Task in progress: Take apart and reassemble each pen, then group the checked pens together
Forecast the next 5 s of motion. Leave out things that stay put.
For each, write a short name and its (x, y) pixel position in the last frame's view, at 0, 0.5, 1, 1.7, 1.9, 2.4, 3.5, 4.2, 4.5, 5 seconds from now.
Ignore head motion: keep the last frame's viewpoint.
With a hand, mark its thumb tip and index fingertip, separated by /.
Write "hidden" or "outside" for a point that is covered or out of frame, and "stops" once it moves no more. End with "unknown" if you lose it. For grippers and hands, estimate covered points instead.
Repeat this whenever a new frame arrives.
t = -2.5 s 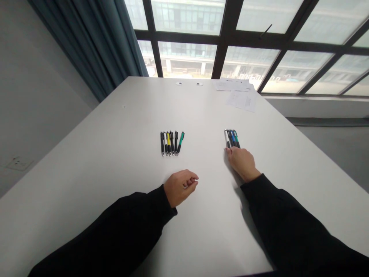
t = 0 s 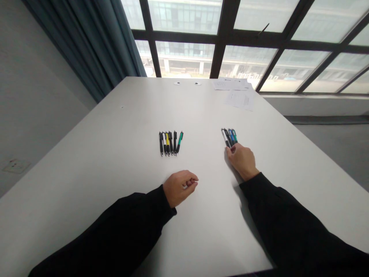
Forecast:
green pen with black grip: (179, 142) (179, 142) (179, 142) (179, 142) (181, 143) (184, 140) (202, 147) (201, 164) stops
left hand: (195, 183)/(198, 182) (195, 183)/(198, 182) (195, 183)/(198, 182) (200, 192)/(188, 195) (201, 192)/(188, 195) (201, 191)/(187, 195) (194, 174)/(187, 181) (188, 166)/(190, 162) (185, 164)/(187, 161) (183, 161)/(185, 167)
right hand: (228, 148)/(232, 151) (228, 147)/(233, 151) (227, 147)/(233, 151) (179, 155)/(176, 148) (176, 159)/(181, 150) (190, 149)/(192, 151) (212, 153)/(215, 152) (217, 166)/(216, 162) (218, 163)/(217, 160) (218, 160)/(219, 167)

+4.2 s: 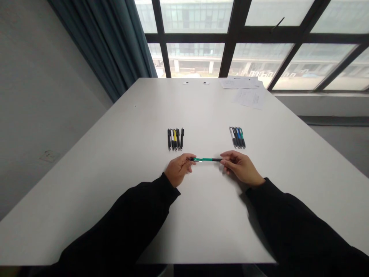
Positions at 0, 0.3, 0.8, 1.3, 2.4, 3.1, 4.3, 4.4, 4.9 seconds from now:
green pen with black grip: (206, 160) (206, 157) (206, 158) (206, 160) (205, 158) (205, 158) (207, 158) (206, 156) (192, 171)
left hand: (193, 161)/(195, 158) (190, 159)/(192, 157) (189, 156)/(190, 162) (189, 156)/(187, 167) (188, 156)/(188, 163) (188, 158)/(190, 158) (190, 157)/(190, 164) (195, 158)/(192, 161) (209, 165)/(201, 176)
right hand: (221, 162)/(221, 158) (222, 159)/(222, 157) (223, 157)/(224, 164) (224, 155)/(227, 169) (222, 159)/(223, 164) (221, 161)/(225, 162) (224, 154)/(225, 165) (223, 155)/(224, 165) (212, 164)/(213, 174)

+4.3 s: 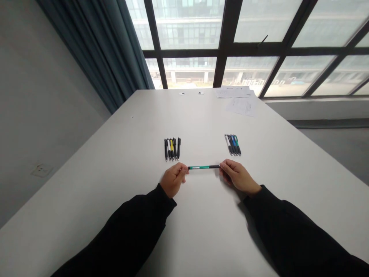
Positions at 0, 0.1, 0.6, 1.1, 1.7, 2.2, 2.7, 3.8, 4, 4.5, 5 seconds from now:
green pen with black grip: (204, 167) (203, 165) (188, 182) (188, 175) (192, 172) (191, 172) (191, 173) (190, 171) (189, 171) (190, 172) (185, 170)
left hand: (187, 167)/(187, 173) (191, 168)/(189, 171) (206, 174)/(198, 186) (203, 166)/(200, 181) (204, 165)/(201, 182) (204, 165)/(202, 182) (204, 164)/(204, 183) (203, 163)/(202, 180) (202, 163)/(202, 180) (203, 165)/(208, 178) (198, 164)/(202, 171)
right hand: (221, 163)/(222, 174) (220, 163)/(221, 173) (209, 173)/(211, 183) (208, 174)/(209, 179) (212, 176)/(210, 174) (212, 176)/(209, 175) (212, 177)/(210, 173) (213, 170)/(210, 169) (213, 171)/(210, 166) (213, 175)/(211, 174) (218, 171)/(219, 173)

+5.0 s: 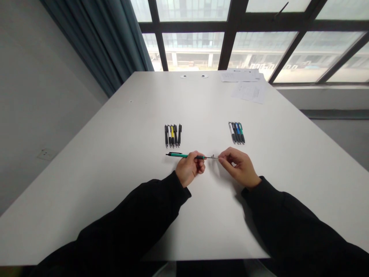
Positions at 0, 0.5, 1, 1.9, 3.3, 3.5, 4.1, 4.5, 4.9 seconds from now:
thin ink refill: (210, 158) (208, 155) (208, 156) (208, 156) (208, 156) (208, 156) (208, 156) (210, 157) (219, 158)
left hand: (199, 151)/(203, 158) (196, 149)/(202, 156) (196, 149)/(201, 156) (197, 148)/(201, 156) (196, 149)/(201, 156) (196, 149)/(201, 156) (196, 149)/(201, 156) (200, 149)/(203, 157) (193, 145)/(198, 154)
right hand: (220, 159)/(221, 161) (218, 162)/(216, 162) (217, 159)/(217, 160) (217, 158)/(216, 159) (217, 159)/(217, 160) (217, 158)/(217, 160) (219, 157)/(219, 156) (216, 161)/(215, 161) (230, 159)/(232, 162)

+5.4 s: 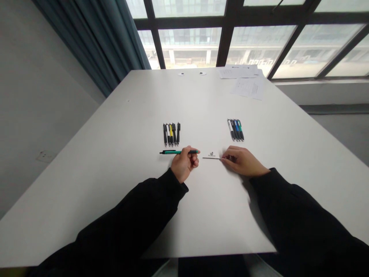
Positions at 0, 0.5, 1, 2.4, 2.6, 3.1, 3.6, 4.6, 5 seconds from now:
green pen with black grip: (179, 152) (179, 152) (187, 155) (212, 159) stops
left hand: (192, 143)/(197, 153) (192, 144)/(197, 152) (198, 144)/(206, 157) (198, 158)/(201, 155) (198, 158)/(201, 157) (198, 157)/(200, 157) (195, 158)/(196, 156) stops

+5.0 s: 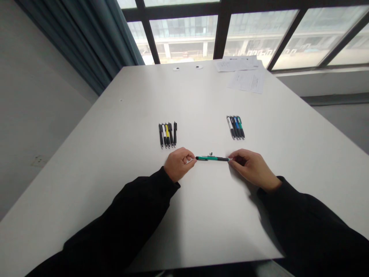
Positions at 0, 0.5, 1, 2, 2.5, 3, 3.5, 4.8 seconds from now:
green pen with black grip: (212, 158) (212, 159) (211, 158) (216, 181) (215, 185) (215, 187) (214, 190) (215, 193)
thin ink refill: hidden hidden hidden (212, 157) (212, 164) (223, 150) (232, 156) (232, 159)
left hand: (194, 160)/(194, 159) (194, 160)/(194, 159) (195, 160)/(198, 157) (221, 183)/(219, 182) (218, 175)/(218, 179) (219, 179)/(218, 183) (220, 183)/(220, 189) (222, 188)/(221, 194)
right hand: (231, 161)/(229, 160) (230, 161)/(229, 159) (229, 161)/(227, 160) (223, 161)/(221, 156) (223, 164)/(221, 165) (233, 156)/(232, 155) (244, 144)/(240, 147) (239, 146)/(236, 151)

